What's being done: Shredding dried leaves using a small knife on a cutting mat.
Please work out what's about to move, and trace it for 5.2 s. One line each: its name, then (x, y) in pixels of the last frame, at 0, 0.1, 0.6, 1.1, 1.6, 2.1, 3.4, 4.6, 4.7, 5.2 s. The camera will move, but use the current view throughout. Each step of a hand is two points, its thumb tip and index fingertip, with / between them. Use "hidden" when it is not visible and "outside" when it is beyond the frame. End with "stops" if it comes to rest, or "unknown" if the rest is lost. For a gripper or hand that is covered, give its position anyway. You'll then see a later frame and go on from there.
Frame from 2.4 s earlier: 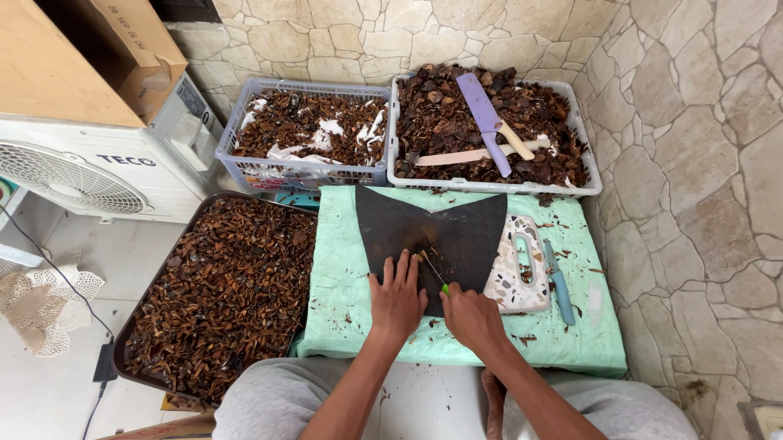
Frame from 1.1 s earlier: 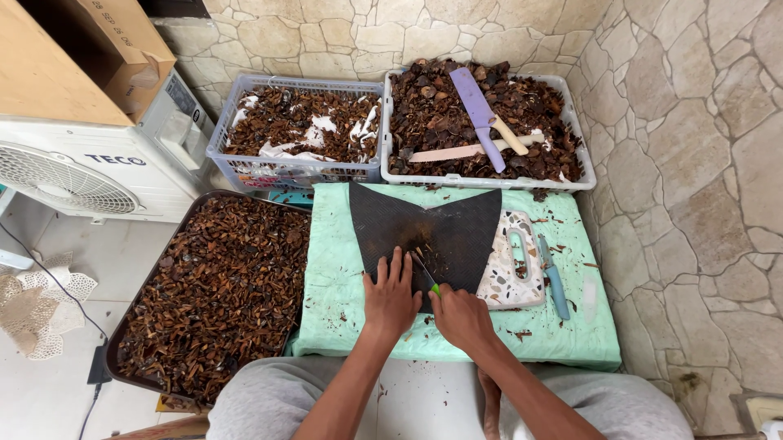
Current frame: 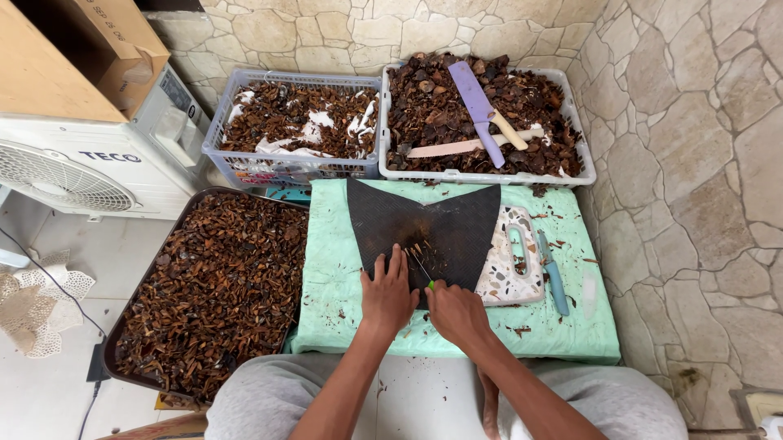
small green-handled knife: (431, 280) (430, 281) (429, 281) (424, 280) (428, 284) (481, 278) (485, 267) stops
bunch of dried leaf shreds: (416, 249) (415, 250) (414, 250) (416, 251) (417, 249) (417, 249) (414, 250) (405, 245) (404, 246) (389, 262)
left hand: (416, 290)/(402, 253) (416, 290)/(402, 253) (416, 291)/(402, 254) (416, 291)/(403, 254) (408, 281)/(404, 250) (411, 281)/(405, 250) (398, 238)/(399, 222) (398, 244)/(392, 239) (402, 247)/(395, 240) (372, 251)/(387, 249)
right hand: (427, 292)/(441, 295) (426, 293)/(441, 297) (425, 291)/(439, 296) (420, 291)/(430, 291) (422, 295)/(437, 305) (483, 294)/(487, 285) (431, 251)/(433, 248) (409, 251)/(418, 252) (408, 250)/(418, 252) (392, 275)/(394, 278)

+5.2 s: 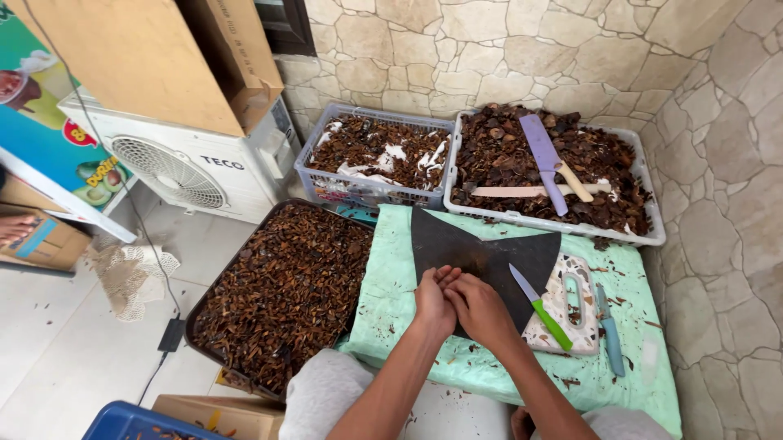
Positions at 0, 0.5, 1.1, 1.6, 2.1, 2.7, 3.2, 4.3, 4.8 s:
bunch of dried leaf shreds: (443, 284) (345, 337) hidden hidden hidden hidden hidden hidden hidden
left hand: (430, 269)/(444, 270) (341, 303)/(342, 330) outside/(245, 430) (333, 310)/(325, 300) (331, 288)/(315, 280) (299, 277)/(300, 272) (297, 284)/(291, 287) (300, 291)/(300, 285) (318, 298)/(318, 292)
right hand: (447, 292)/(449, 296) (468, 311)/(472, 313) (480, 320)/(487, 327) (474, 324)/(480, 332) (469, 318)/(477, 325) (464, 312)/(472, 321) (458, 318)/(467, 325) stops

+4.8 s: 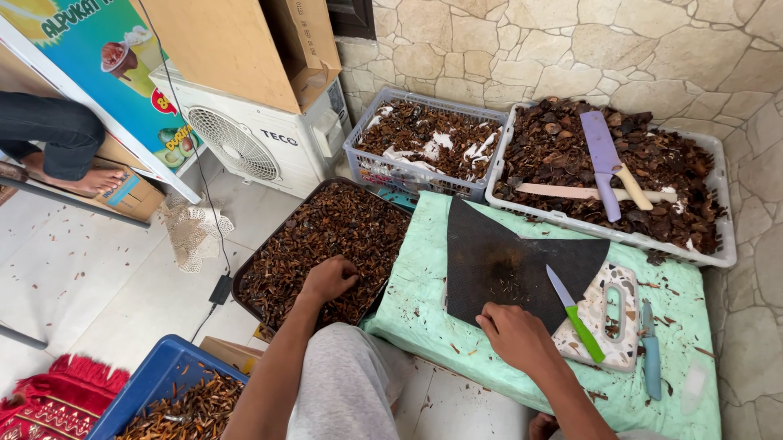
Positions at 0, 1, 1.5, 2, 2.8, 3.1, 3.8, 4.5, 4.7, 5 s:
small green-handled knife: (573, 312) (573, 312) (573, 312) (573, 312) (585, 309) (593, 309) (563, 316) (546, 326) stops
dried brown leaf piece: hidden (362, 266) (378, 234) (469, 258) (527, 284) stops
left hand: (352, 278)/(352, 272) (361, 268)/(360, 265) (372, 236)/(382, 233) (473, 264)/(474, 259) (518, 291)/(528, 284) (519, 286)/(521, 284) (524, 294)/(525, 288) (513, 298)/(519, 281) (512, 302)/(519, 279) (504, 305)/(518, 281)
right hand: (483, 319)/(490, 326) (481, 320)/(486, 327) (484, 320)/(491, 328) (526, 318)/(533, 326) (588, 334)/(603, 331) (591, 330)/(601, 327) (564, 325)/(562, 330) (546, 340)/(552, 351) stops

